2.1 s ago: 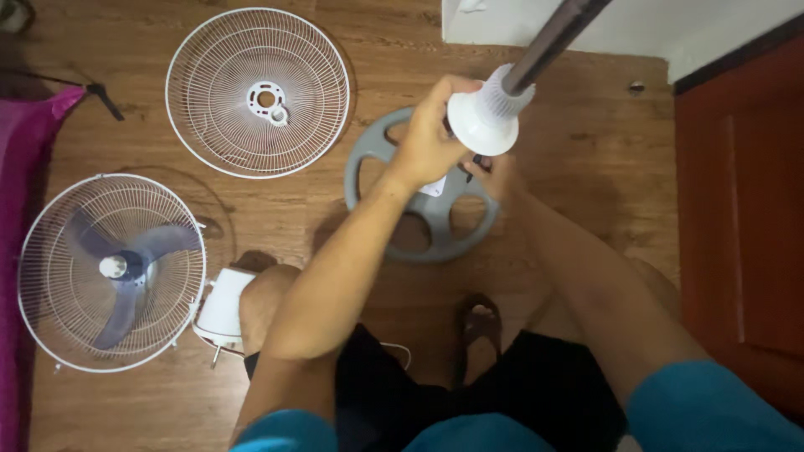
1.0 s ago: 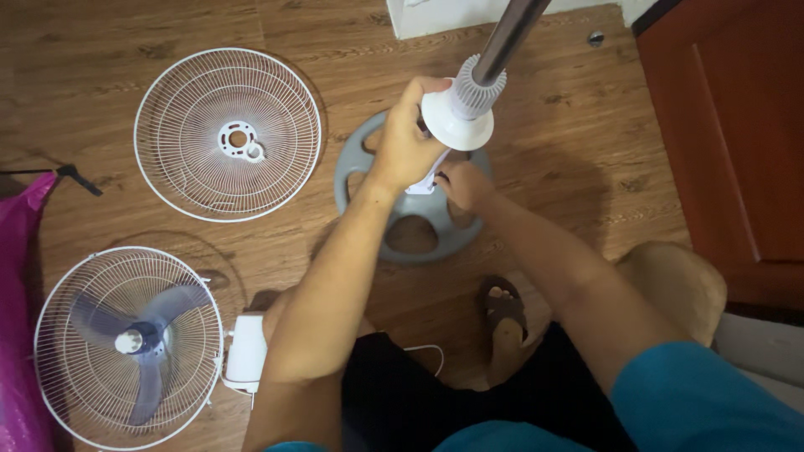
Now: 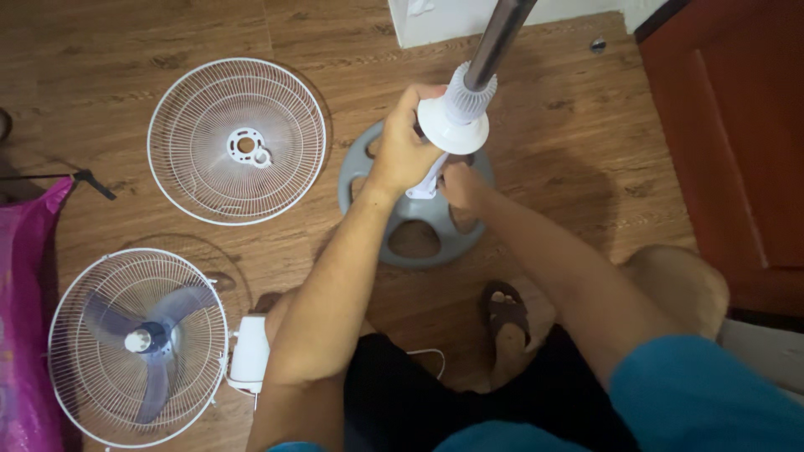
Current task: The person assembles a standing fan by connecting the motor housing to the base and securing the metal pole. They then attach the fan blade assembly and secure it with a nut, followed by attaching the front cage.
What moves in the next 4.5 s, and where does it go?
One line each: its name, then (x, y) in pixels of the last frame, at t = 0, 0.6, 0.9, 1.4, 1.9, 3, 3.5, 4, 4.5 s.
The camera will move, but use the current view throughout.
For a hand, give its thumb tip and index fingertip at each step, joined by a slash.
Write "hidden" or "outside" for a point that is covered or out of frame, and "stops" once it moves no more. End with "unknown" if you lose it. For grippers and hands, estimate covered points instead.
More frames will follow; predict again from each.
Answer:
white ribbed pole collar with flange: (459, 112) (455, 113) (455, 113) (457, 115) (451, 117) (442, 122) stops
small black hand tool: (442, 182) (441, 180) (440, 178) (439, 176) hidden (434, 177) (437, 192) stops
left hand: (465, 134)/(447, 93) (464, 136)/(444, 93) (462, 134)/(443, 94) (458, 135)/(443, 98) (454, 136)/(438, 100) (454, 147)/(430, 111) (451, 151)/(426, 121) stops
right hand: (438, 179)/(439, 176) (434, 184)/(432, 178) (432, 179)/(434, 175) (434, 180)/(432, 170) (438, 175)/(437, 173) (432, 184)/(431, 175) (436, 200)/(434, 188) stops

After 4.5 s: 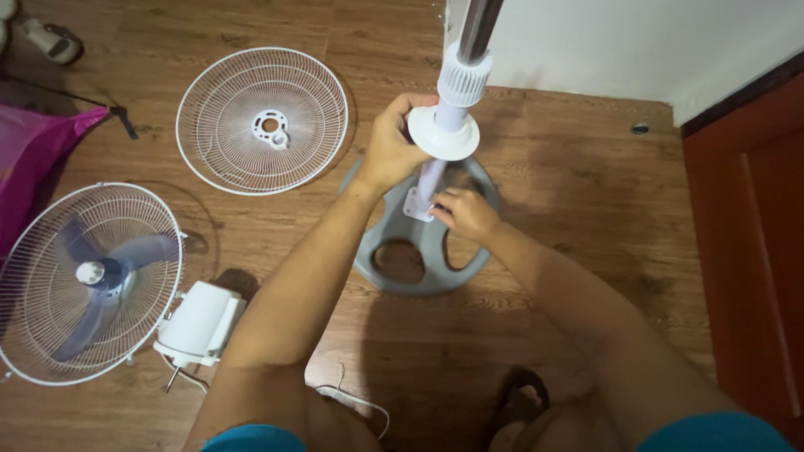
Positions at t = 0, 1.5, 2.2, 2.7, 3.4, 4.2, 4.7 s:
white ribbed pole collar with flange: (450, 116) (449, 113) (461, 90) (471, 39) (469, 44) (470, 56) (464, 62)
left hand: (451, 145)/(437, 103) (445, 145)/(435, 105) (465, 132)/(450, 72) (463, 87)/(444, 27) (451, 84)/(441, 38) (462, 96)/(446, 43) (458, 99)/(442, 59)

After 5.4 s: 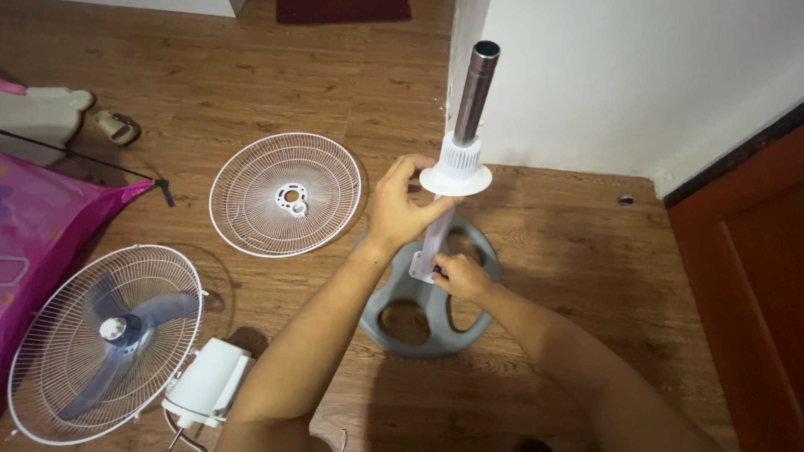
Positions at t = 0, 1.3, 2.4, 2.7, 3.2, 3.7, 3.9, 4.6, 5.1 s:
left hand: (460, 197)/(436, 165) (421, 291)/(413, 267) (414, 309)/(408, 271) (419, 295)/(405, 266) (429, 266)/(424, 255) (424, 263)/(418, 256) stops

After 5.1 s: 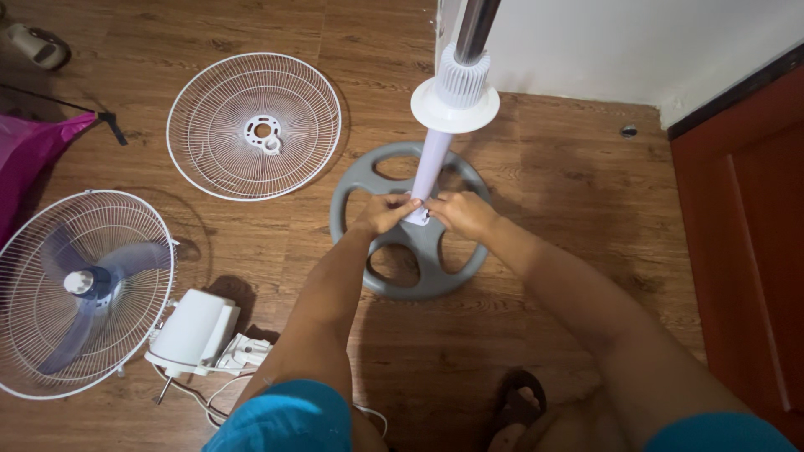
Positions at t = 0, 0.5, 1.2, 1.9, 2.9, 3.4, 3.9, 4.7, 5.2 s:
left hand: (419, 203)/(411, 199) (416, 213)/(413, 207) (426, 217)/(423, 209) (422, 215)/(430, 206) (426, 214)/(430, 205) (426, 214)/(435, 203) (425, 215)/(430, 206) (426, 211)/(426, 205) (433, 216)/(431, 208)

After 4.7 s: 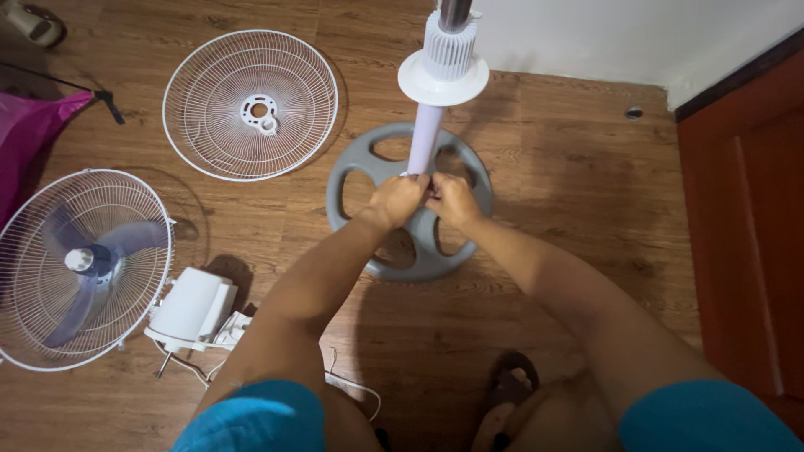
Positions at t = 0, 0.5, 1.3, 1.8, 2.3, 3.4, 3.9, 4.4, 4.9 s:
small black hand tool: (431, 190) (434, 191) (416, 199) (413, 197) (415, 196) (421, 197) (419, 195) (420, 192) (445, 175)
left hand: (421, 193)/(421, 187) (428, 199)/(425, 191) (430, 206)/(424, 198) (425, 204)/(418, 199) (425, 201)/(422, 197) (421, 204)/(422, 200) (425, 205)/(420, 197) (425, 202)/(419, 196) (388, 199)/(384, 195)
right hand: (423, 200)/(433, 192) (427, 197)/(433, 189) (428, 204)/(418, 202) (424, 198)/(422, 195) (417, 196)/(424, 192) (434, 194)/(414, 187) (422, 195)/(425, 191) (425, 199)/(425, 188) (443, 178)/(444, 170)

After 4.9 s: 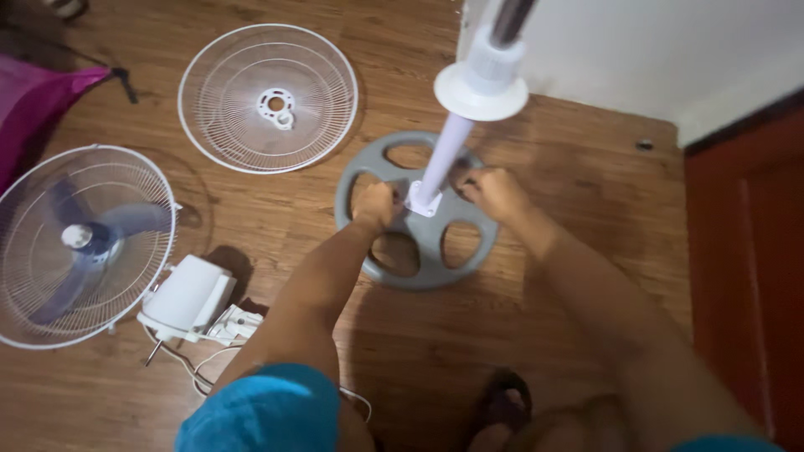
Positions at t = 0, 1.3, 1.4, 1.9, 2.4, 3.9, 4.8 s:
small black hand tool: (465, 186) (426, 168) (423, 168) (409, 175) (422, 167) (419, 161) (415, 164)
left hand: (402, 204)/(398, 199) (406, 195)/(401, 185) (406, 194)/(404, 184) (412, 177)/(411, 171) (417, 174)/(424, 163) (422, 178)/(420, 172) (411, 170)/(416, 168)
right hand: (462, 189)/(464, 181) (428, 173)/(429, 166) (425, 173)/(427, 164) (415, 172)/(419, 166) (425, 167)/(427, 158) (421, 165)/(419, 160) (417, 164)/(435, 162)

